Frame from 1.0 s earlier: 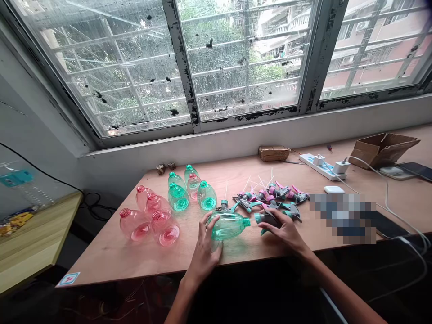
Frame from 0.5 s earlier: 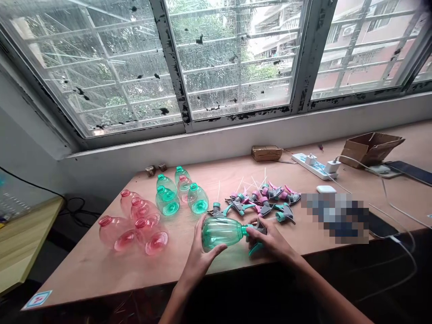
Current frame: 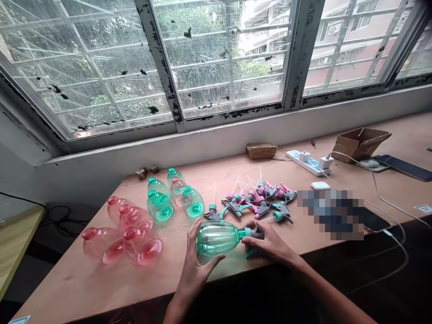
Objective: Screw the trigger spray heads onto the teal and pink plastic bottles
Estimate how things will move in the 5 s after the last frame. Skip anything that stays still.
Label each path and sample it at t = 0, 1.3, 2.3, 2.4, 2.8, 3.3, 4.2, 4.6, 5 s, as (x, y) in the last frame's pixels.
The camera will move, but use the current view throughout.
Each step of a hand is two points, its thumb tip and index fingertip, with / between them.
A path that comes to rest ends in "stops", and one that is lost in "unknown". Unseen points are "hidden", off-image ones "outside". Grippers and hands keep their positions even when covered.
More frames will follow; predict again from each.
left hand: (221, 252)/(201, 222) (222, 255)/(203, 221) (220, 254)/(206, 225) (223, 258)/(206, 224) (224, 259)/(196, 221) (225, 262)/(200, 223) (226, 266)/(199, 224) stops

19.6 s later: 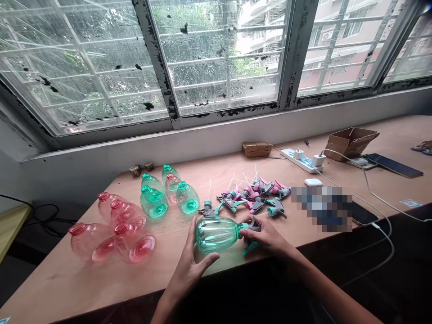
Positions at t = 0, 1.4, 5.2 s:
teal plastic bottle: (217, 235) (221, 267) (270, 160)
grey and teal trigger spray head: (252, 229) (281, 252) (277, 141)
teal plastic bottle: (188, 198) (188, 198) (190, 231)
left hand: (217, 250)/(197, 215) (190, 247)/(195, 215) (198, 242)/(177, 222)
right hand: (240, 232)/(241, 228) (249, 246)/(248, 233) unknown

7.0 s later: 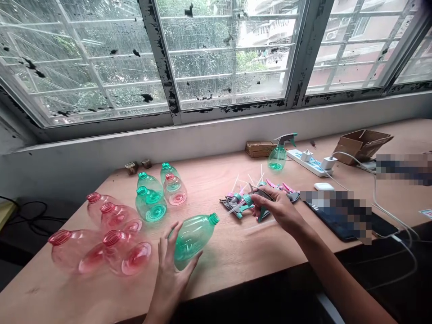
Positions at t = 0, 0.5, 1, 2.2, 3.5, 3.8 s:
teal plastic bottle: (194, 239) (193, 237) (196, 239) (220, 247) (220, 243) (220, 248)
grey and teal trigger spray head: (262, 199) (267, 198) (252, 209) (261, 240) stops
left hand: (195, 247)/(182, 223) (192, 248)/(180, 223) (198, 253)/(177, 223) (224, 265)/(194, 223) (221, 264)/(195, 226) (220, 262)/(196, 225)
right hand: (252, 197)/(249, 199) (260, 195)/(260, 195) (246, 208)/(247, 205) (247, 247)/(244, 237) stops

